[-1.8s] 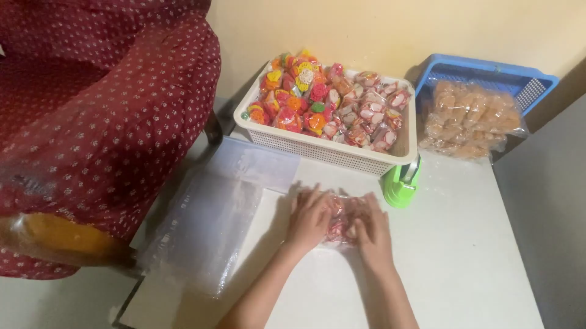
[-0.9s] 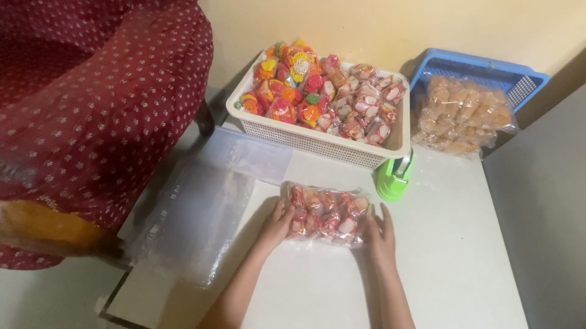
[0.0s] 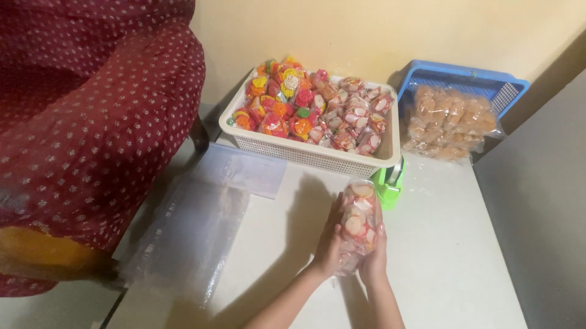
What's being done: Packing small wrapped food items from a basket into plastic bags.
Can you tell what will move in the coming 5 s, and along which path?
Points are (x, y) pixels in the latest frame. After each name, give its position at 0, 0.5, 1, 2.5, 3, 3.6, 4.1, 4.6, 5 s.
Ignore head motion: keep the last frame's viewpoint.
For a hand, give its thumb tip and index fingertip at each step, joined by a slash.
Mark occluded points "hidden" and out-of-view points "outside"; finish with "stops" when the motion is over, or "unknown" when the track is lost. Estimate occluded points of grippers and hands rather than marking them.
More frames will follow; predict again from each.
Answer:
clear bag filled with red-and-white snack packets: (357, 227) (362, 230) (364, 231) (324, 233) (325, 235) (325, 234) (322, 234) (322, 235) (329, 235)
left hand: (336, 226)/(344, 198) (340, 229)/(341, 207) (344, 232)/(347, 207) (293, 195)/(296, 192) (284, 207)/(289, 204) (290, 206)/(297, 200) (288, 201)/(292, 206) (282, 199)/(285, 193) (304, 229)/(291, 209)
right hand: (380, 221)/(370, 199) (389, 224)/(368, 201) (389, 229)/(381, 202) (370, 241)/(372, 229) (371, 240)/(371, 231) (370, 241)/(370, 232) (368, 240)/(364, 235) (372, 241)/(376, 228) (356, 235)/(365, 216)

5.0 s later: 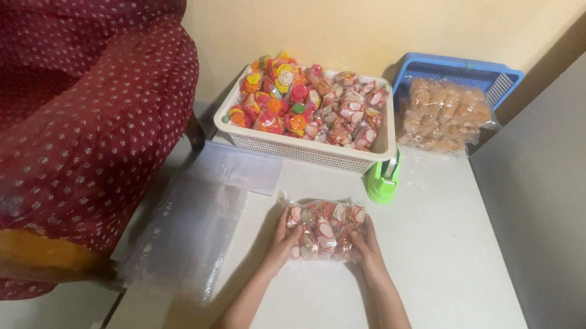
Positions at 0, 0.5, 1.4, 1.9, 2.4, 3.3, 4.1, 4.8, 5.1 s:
clear bag filled with red-and-white snack packets: (324, 230) (357, 241) (446, 207) (432, 162) (439, 162) stops
clear plastic bag: (186, 238) (186, 238) (186, 238) (186, 238) (186, 238) (186, 238) (198, 244) (260, 256) (291, 255)
left hand: (301, 225)/(288, 206) (323, 222)/(319, 212) (426, 200)/(419, 184) (418, 163)/(416, 146) (423, 179)/(435, 164) (198, 233)/(184, 220) (173, 218)/(220, 214) (231, 238)/(241, 218) (233, 238)/(242, 220)
right hand: (352, 230)/(360, 211) (401, 252)/(399, 233) (491, 209)/(492, 198) (454, 164)/(460, 157) (435, 173)/(436, 166) (218, 235)/(220, 213) (245, 223)/(243, 215) (307, 251)/(307, 243) (358, 253)/(356, 250)

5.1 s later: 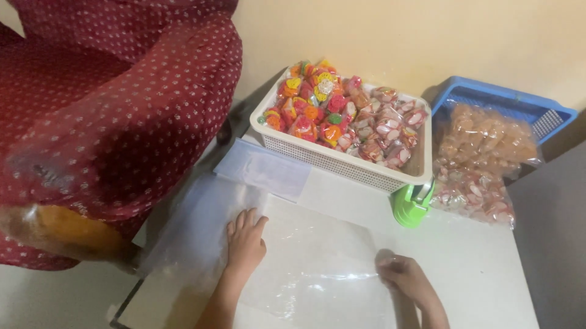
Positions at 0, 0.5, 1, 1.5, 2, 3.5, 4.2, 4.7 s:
clear plastic bag: (313, 265) (341, 277) (345, 275) (351, 276) (339, 280) (331, 255) (333, 243) (338, 243)
left hand: (257, 238)/(268, 222) (308, 266)/(317, 252) (305, 266)/(314, 248) (313, 257)/(315, 247) (311, 269)/(322, 266) (318, 263)/(324, 246) (335, 250)/(344, 242) (340, 249)/(349, 241)
right hand: (381, 272)/(378, 269) (410, 278)/(414, 280) (434, 270)/(432, 284) (451, 271)/(445, 285) (393, 282)/(388, 267) (413, 276)/(407, 279) (408, 263)/(412, 270) (404, 269)/(398, 260)

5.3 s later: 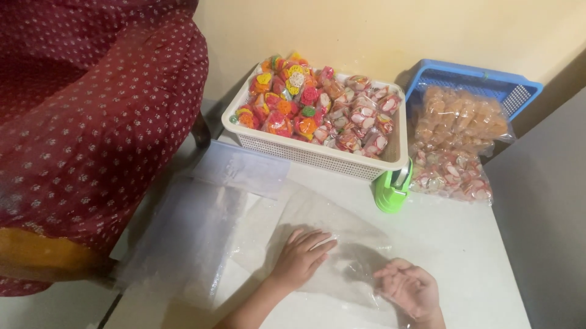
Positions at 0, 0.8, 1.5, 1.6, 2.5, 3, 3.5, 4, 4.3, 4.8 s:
clear plastic bag: (319, 247) (333, 260) (325, 272) (326, 270) (327, 260) (325, 246) (328, 245) (336, 242) (332, 238) (326, 237)
left hand: (327, 254)/(336, 244) (364, 281)/(374, 271) (314, 254)/(324, 248) (312, 249)/(321, 243) (299, 239)/(303, 231) (292, 230)/(295, 222) (318, 238)/(318, 216) (303, 224)/(307, 229) (301, 218)/(303, 222) (324, 190)/(329, 190)
right hand: (400, 274)/(385, 267) (270, 302)/(259, 292) (317, 273)/(306, 257) (309, 272)/(308, 253) (324, 297)/(309, 274) (366, 258)/(372, 260) (398, 241)/(384, 238) (432, 241)/(400, 235) (387, 252)/(381, 242) (435, 202)/(431, 201)

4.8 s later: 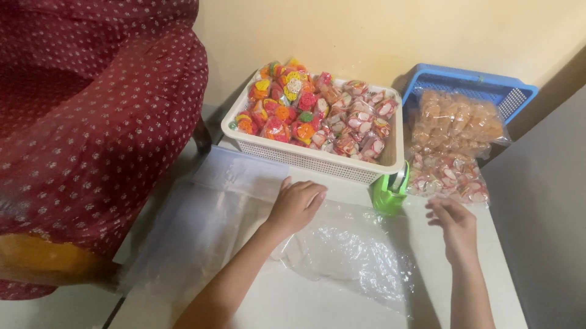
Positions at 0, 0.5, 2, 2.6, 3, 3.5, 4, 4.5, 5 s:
clear plastic bag: (330, 247) (330, 247) (327, 244) (323, 235) (327, 238) stops
red-and-white wrapped snack packet: hidden hidden (430, 249) (355, 244) (345, 244) (333, 244) stops
red-and-white wrapped snack packet: (372, 148) (372, 148) (372, 148) (372, 148) (372, 148) (372, 148) (371, 136) (370, 125) (437, 191)
left hand: (322, 194)/(327, 193) (344, 150)/(344, 144) (351, 232)/(344, 230) (350, 222)/(347, 223) (359, 225)/(353, 225) (362, 180)/(366, 181) (357, 134)/(351, 122) (360, 132)/(360, 128) (375, 231)/(379, 209)
right hand: (432, 205)/(428, 204) (349, 154)/(352, 148) (423, 249)/(440, 245) (369, 253)/(375, 251) (389, 247)/(382, 243) (421, 186)/(418, 182) (358, 137)/(360, 106) (357, 135)/(363, 113) (430, 202)/(450, 182)

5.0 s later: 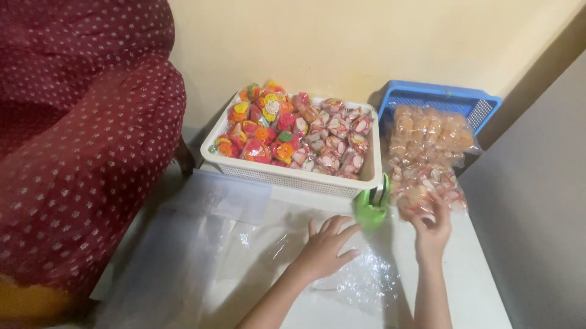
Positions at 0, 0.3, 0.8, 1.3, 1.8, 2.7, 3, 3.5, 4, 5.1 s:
clear plastic bag: (316, 258) (313, 257) (316, 253) (315, 251) (315, 259) (313, 244) (313, 244) (313, 244) (321, 259) (322, 258)
red-and-white wrapped snack packet: (417, 203) (414, 260) (354, 257) (345, 248) (339, 241) (333, 241) (333, 241) (333, 241) (341, 239) (332, 235)
orange-and-white wrapped snack packet: (309, 113) (309, 113) (309, 113) (309, 113) (309, 113) (309, 113) (309, 112) (326, 115) (438, 219) (337, 264)
left hand: (357, 248)/(360, 225) (338, 257)/(339, 231) (330, 250)/(333, 250) (332, 249)/(343, 238) (333, 244)/(339, 239) (312, 141)/(312, 137) (309, 131)/(309, 130) (315, 131)/(318, 127) (344, 230)/(347, 219) (337, 255)/(339, 228)
right hand: (410, 214)/(427, 194) (412, 266)/(423, 250) (376, 265)/(370, 258) (362, 267)/(353, 257) (388, 256)/(382, 249) (318, 138)/(314, 124) (311, 130)/(307, 108) (325, 124)/(332, 113) (444, 216)/(455, 216) (399, 252)/(395, 250)

